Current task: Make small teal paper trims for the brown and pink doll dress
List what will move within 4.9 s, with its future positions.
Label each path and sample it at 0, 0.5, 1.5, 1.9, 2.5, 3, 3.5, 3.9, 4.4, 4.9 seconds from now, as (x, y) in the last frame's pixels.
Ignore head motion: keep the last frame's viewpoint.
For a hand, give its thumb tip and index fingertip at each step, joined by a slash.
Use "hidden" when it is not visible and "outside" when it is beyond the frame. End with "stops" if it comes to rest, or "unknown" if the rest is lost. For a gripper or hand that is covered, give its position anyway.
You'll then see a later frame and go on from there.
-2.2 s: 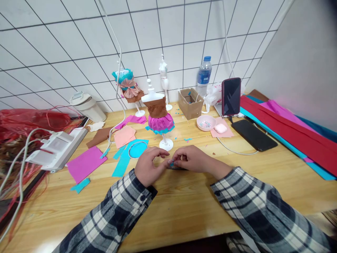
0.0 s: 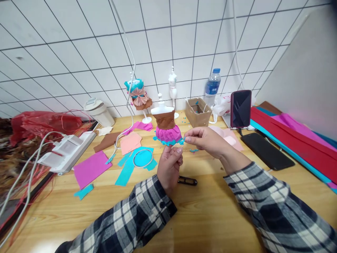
small teal paper trim: (182, 141) (178, 142) (174, 144) (174, 144) hidden hidden hidden hidden hidden hidden
left hand: (183, 149)/(177, 146) (174, 143)/(171, 152) (178, 146)/(175, 149) (179, 145)/(178, 148) (176, 146)/(172, 150) (174, 147)/(171, 153) (174, 148)/(172, 152) (170, 148)/(165, 154) (176, 148)/(173, 148) (175, 149)/(173, 148)
right hand: (184, 139)/(183, 140) (180, 141)/(180, 141) (177, 143)/(177, 144) (177, 144)/(183, 145) (187, 143)/(191, 149) (178, 146)/(175, 143) (174, 143)/(174, 142) (180, 142)/(178, 140) (177, 145)/(177, 145) (175, 148)/(173, 146)

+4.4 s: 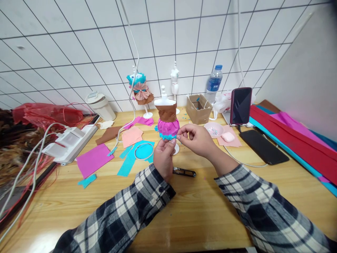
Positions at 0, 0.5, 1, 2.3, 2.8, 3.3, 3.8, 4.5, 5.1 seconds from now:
black thread snips: (184, 172) (184, 172) (184, 172) (184, 172) (184, 172) (178, 175) (175, 171) (187, 161) (192, 158)
short teal paper strip: (151, 155) (151, 155) (151, 155) (151, 155) (151, 155) (151, 155) (147, 155) (173, 168) (168, 165)
left hand: (177, 140)/(174, 140) (176, 142)/(173, 141) (176, 142)/(173, 140) (173, 143)/(174, 143) (173, 142)/(174, 141) (146, 153)/(147, 149) (153, 161)/(154, 160) (166, 176)/(171, 178) (165, 176)/(171, 168)
right hand: (178, 138)/(178, 137) (175, 140)/(174, 139) (174, 139)/(174, 138) (173, 167)/(170, 155) (171, 167)/(171, 157) (175, 165)/(175, 161) (177, 168)/(176, 167) (185, 159)/(184, 158) (174, 178)/(173, 176)

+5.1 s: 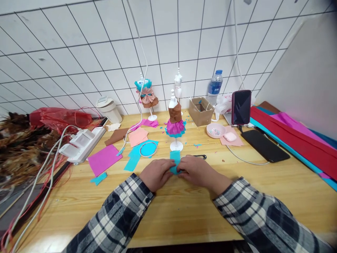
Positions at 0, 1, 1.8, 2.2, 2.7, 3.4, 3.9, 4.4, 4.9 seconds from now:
thin white tape roll: (148, 149) (146, 144) (166, 162) (167, 161) (168, 160) (170, 160) (169, 161) (168, 160) (164, 158)
left hand: (172, 173)/(177, 166) (145, 149)/(145, 149) (173, 171)/(173, 170) (174, 172)/(174, 170) (172, 173)/(177, 171) (174, 176)/(176, 175) (174, 173)/(177, 167) (169, 167)/(172, 165) (159, 158)/(161, 161)
right hand: (180, 175)/(179, 173) (195, 160)/(195, 158) (176, 168)/(173, 159) (175, 168)/(174, 160) (179, 166)/(178, 155) (178, 167)/(178, 164) (179, 164)/(178, 158) (182, 161)/(183, 163) (184, 171)/(182, 174)

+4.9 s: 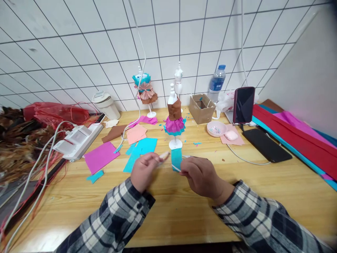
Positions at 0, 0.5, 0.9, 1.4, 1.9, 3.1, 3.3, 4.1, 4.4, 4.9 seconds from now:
thin white tape roll: (162, 157) (148, 147) stops
small piece of white tape: (176, 169) (177, 165) (175, 168) (170, 159) (172, 163) (171, 167) stops
left hand: (157, 157)/(160, 160) (154, 154)/(153, 147) (174, 170)/(173, 172) (169, 161)/(172, 165) (172, 165)/(176, 167) (172, 167)/(171, 171) (170, 167)/(171, 171) (171, 167)/(173, 170) stops
right hand: (183, 171)/(180, 175) (181, 162)/(182, 165) (179, 164)/(180, 167) (182, 160)/(180, 148) (177, 167)/(175, 165) (174, 168)/(172, 169) stops

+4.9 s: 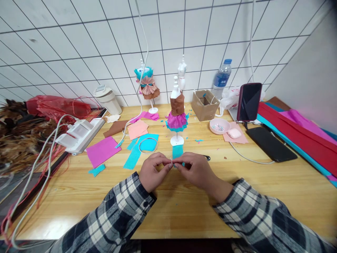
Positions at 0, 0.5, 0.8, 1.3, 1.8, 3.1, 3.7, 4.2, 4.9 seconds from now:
right hand: (176, 165)/(171, 163) (177, 165)/(171, 163) (177, 164)/(172, 162) (176, 167)/(168, 163) (176, 166)/(169, 163) (175, 164)/(173, 166) (174, 166)/(171, 165) (175, 165)/(175, 165) (181, 159)/(180, 161)

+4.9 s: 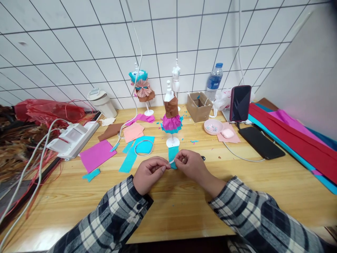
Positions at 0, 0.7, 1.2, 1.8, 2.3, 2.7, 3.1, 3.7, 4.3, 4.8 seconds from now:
black thread snips: (202, 158) (202, 158) (202, 158) (202, 158) (202, 158) (202, 158) (202, 158) (202, 158) (202, 158) (190, 156)
left hand: (168, 167)/(170, 170) (164, 169)/(169, 173) (163, 172)/(167, 175) (166, 175)/(166, 180) (168, 173)/(171, 176) (171, 171)/(170, 162) (167, 166)/(169, 168) (166, 164)/(169, 170) (167, 165)/(166, 172) (165, 163)/(161, 171)
right hand: (177, 161)/(176, 163) (203, 107)/(202, 110) (205, 101)/(202, 100) (168, 174)/(165, 169) (173, 168)/(171, 170) (173, 164)/(171, 165) (172, 166)/(168, 163) (169, 169)/(168, 166) (171, 166)/(168, 159) (189, 150)/(185, 149)

